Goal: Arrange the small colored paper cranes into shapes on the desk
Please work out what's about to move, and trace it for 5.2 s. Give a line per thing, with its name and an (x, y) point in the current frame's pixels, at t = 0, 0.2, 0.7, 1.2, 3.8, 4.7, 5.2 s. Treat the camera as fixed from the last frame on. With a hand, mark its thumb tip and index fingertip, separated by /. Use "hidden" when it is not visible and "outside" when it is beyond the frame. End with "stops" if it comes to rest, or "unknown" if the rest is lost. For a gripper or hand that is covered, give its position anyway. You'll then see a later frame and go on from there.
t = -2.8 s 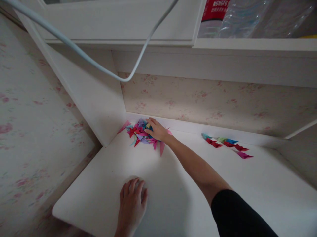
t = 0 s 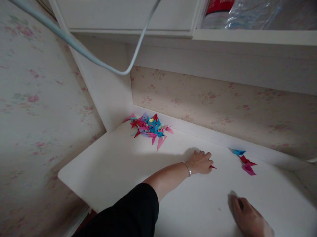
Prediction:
blue paper crane: (239, 153) (239, 153) (239, 153) (239, 153) (239, 153) (228, 148) (221, 146)
magenta and red paper crane pair: (248, 165) (248, 165) (248, 165) (248, 165) (211, 148) hidden hidden
red paper crane: (212, 167) (206, 162) (185, 156) (186, 156) hidden hidden hidden
left hand: (213, 168)/(210, 165) (205, 164)/(203, 161) (161, 119)/(157, 113) (187, 168)/(188, 155) (136, 186)/(140, 179) stops
right hand: (232, 197)/(234, 206) (232, 197)/(234, 205) (233, 196)/(233, 203) (233, 196)/(234, 204) (210, 139)/(209, 143) (228, 146)/(228, 144) unknown

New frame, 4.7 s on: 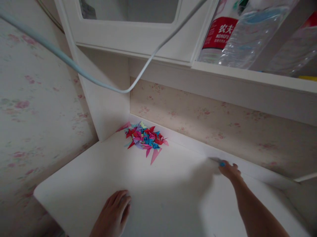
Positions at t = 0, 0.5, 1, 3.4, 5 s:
blue paper crane: (222, 164) (215, 161) (208, 159) hidden hidden

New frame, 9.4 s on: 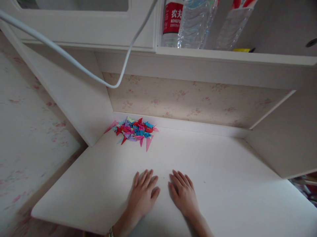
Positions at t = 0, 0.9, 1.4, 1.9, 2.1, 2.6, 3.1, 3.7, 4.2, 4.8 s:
pink folded paper triangle: (148, 143) (150, 147) (153, 158) (160, 172) (162, 174) (169, 168) (152, 159) (159, 166) (159, 173) (174, 177)
left hand: (158, 189)/(159, 177) (149, 160)/(150, 160) (144, 164)/(147, 158) (154, 170)/(155, 166) (159, 178)/(160, 172) (164, 164)/(166, 165) (146, 153)/(158, 154) (159, 159)/(164, 159) (162, 166)/(169, 169) (166, 170)/(167, 167)
right hand: (172, 184)/(170, 176) (173, 185)/(170, 176) (174, 185)/(171, 177) (174, 185)/(170, 177) (173, 185)/(170, 177) (176, 182)/(174, 173) (174, 181)/(171, 177) (172, 176)/(169, 178) (161, 173)/(165, 161) (173, 174)/(172, 160)

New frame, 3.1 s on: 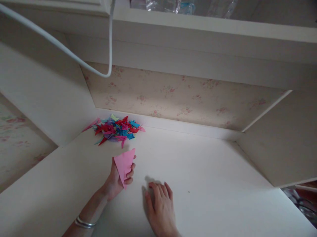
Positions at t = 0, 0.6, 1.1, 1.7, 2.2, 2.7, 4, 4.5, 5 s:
pink folded paper triangle: (124, 165) (134, 173) (135, 180) (152, 183) (150, 169) (152, 169) (170, 135) stops
left hand: (119, 157)/(135, 159) (135, 165)/(141, 165) (136, 174)/(146, 177) (139, 180)/(143, 175) (136, 175)/(140, 172) (137, 174)/(141, 173) (169, 140)/(167, 137) stops
right hand: (149, 193)/(148, 186) (149, 186)/(145, 187) (133, 183)/(142, 167) (148, 184)/(151, 166) (143, 181)/(142, 182) (146, 176)/(144, 187) (136, 186)/(133, 192) (135, 189)/(133, 193) (135, 189)/(133, 194)

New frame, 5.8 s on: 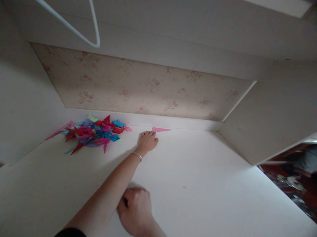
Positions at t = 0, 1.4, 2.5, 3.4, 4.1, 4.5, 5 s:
bright pink paper crane: (105, 143) (105, 143) (143, 140) (152, 139) (151, 142) stops
left hand: (157, 139)/(156, 135) (109, 173)/(103, 180) (112, 173)/(106, 182) (113, 172)/(107, 180) (113, 172)/(106, 181) stops
right hand: (123, 200)/(122, 206) (116, 162)/(113, 162) (142, 142)/(142, 142) (155, 139)/(153, 138) (149, 144)/(152, 141) stops

